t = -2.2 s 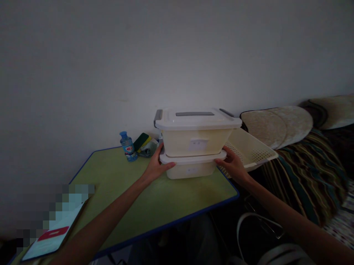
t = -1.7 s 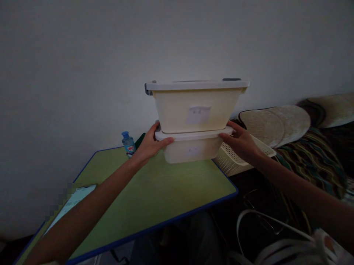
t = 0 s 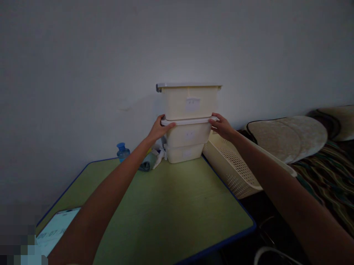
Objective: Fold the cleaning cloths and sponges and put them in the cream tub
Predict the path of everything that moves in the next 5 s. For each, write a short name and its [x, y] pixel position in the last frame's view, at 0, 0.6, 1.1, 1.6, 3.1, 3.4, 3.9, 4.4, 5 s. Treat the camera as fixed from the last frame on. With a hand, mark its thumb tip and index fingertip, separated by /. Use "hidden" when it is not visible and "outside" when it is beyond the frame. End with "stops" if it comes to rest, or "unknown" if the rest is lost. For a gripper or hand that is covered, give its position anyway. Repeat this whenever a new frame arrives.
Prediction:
cream plastic tub with grey latches: [190, 103] [188, 104] [187, 103] [188, 104] [204, 161] [201, 178] [195, 184] [192, 185] [192, 186]
white lid with grey handle: [190, 85] [187, 88] [187, 88] [187, 88] [206, 131] [202, 151] [195, 159] [192, 161] [192, 162]
left hand: [175, 123]/[166, 115] [174, 122]/[165, 115] [173, 122]/[165, 115] [174, 116]/[170, 112] [177, 167]/[172, 152] [176, 183]/[171, 168] [174, 193]/[170, 178] [174, 197]/[170, 182] [150, 156]/[153, 153]
right hand: [209, 120]/[209, 115] [204, 118]/[206, 114] [204, 119]/[206, 115] [203, 115]/[204, 116] [222, 168]/[223, 160] [217, 186]/[220, 178] [213, 194]/[214, 182] [212, 196]/[212, 183] [226, 164]/[223, 160]

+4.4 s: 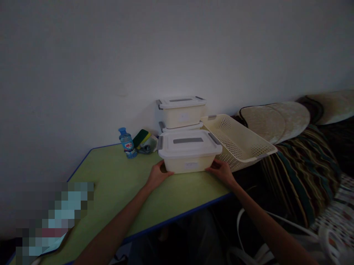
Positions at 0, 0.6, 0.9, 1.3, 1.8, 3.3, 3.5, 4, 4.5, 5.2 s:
left hand: [174, 172]/[170, 161] [151, 138]/[153, 136] [169, 141]/[165, 130] [168, 142]/[166, 131] [168, 142]/[166, 131] [160, 142]/[163, 133] [158, 142]/[161, 143] [153, 139]/[155, 130] [169, 164]/[165, 139] [167, 159]/[165, 131]
right hand: [206, 169]/[206, 159] [219, 143]/[216, 140] [208, 138]/[206, 130] [210, 141]/[207, 130] [211, 140]/[209, 130] [211, 141]/[209, 132] [210, 140]/[208, 132] [222, 143]/[219, 136] [216, 153]/[216, 141] [215, 150]/[217, 140]

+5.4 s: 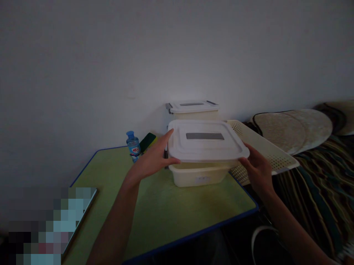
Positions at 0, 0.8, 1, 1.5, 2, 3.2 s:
white lid with grey handle: [206, 139] [198, 118] [198, 112] [196, 105] [194, 104] [194, 103]
left hand: [179, 159]/[174, 129] [178, 135]/[170, 118] [178, 126]/[172, 112] [179, 113]/[174, 105] [179, 110]/[174, 105] [179, 109]/[170, 102]
right hand: [236, 155]/[240, 141] [224, 130]/[226, 118] [221, 122]/[222, 112] unknown

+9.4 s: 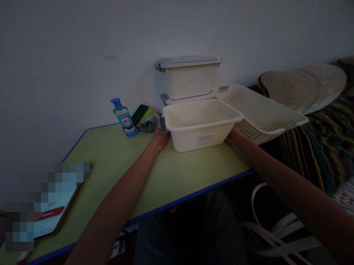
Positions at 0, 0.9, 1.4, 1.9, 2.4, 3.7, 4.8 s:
cream plastic tub with grey latches: [201, 127] [198, 126] [199, 124] [207, 121] stops
yellow and green sponge: [142, 114] [142, 114] [142, 114] [142, 114] [142, 114] [148, 118] [137, 128]
left hand: [176, 125]/[171, 117] [158, 126]/[156, 125] [173, 136]/[173, 127] [169, 132]/[171, 122] [153, 131]/[148, 124] [151, 126]/[143, 113] [141, 130]/[133, 126]
right hand: [217, 118]/[212, 120] [189, 165]/[181, 164] [182, 154]/[176, 151] [184, 153]/[182, 154] [159, 139]/[155, 139] [158, 138]/[155, 140] [151, 145]/[145, 140]

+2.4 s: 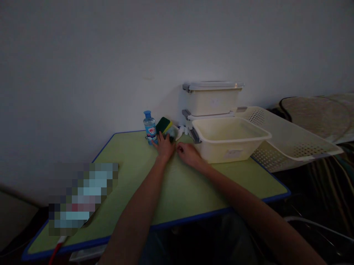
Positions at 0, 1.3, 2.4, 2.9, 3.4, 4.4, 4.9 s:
yellow and green sponge: [164, 126] [169, 130] [162, 138] [166, 142] [172, 147] stops
grey-green cleaning cloth: [172, 133] [172, 133] [174, 142] [178, 133] stops
left hand: [173, 142]/[169, 135] [171, 137]/[165, 125] [166, 141]/[158, 136] [159, 136]/[167, 137] [166, 141]/[173, 143] [161, 137]/[164, 148] [166, 143]/[161, 136]
right hand: [180, 150]/[175, 150] [178, 149]/[174, 150] [172, 155]/[167, 150] [174, 149]/[170, 140] [173, 146]/[173, 140] stops

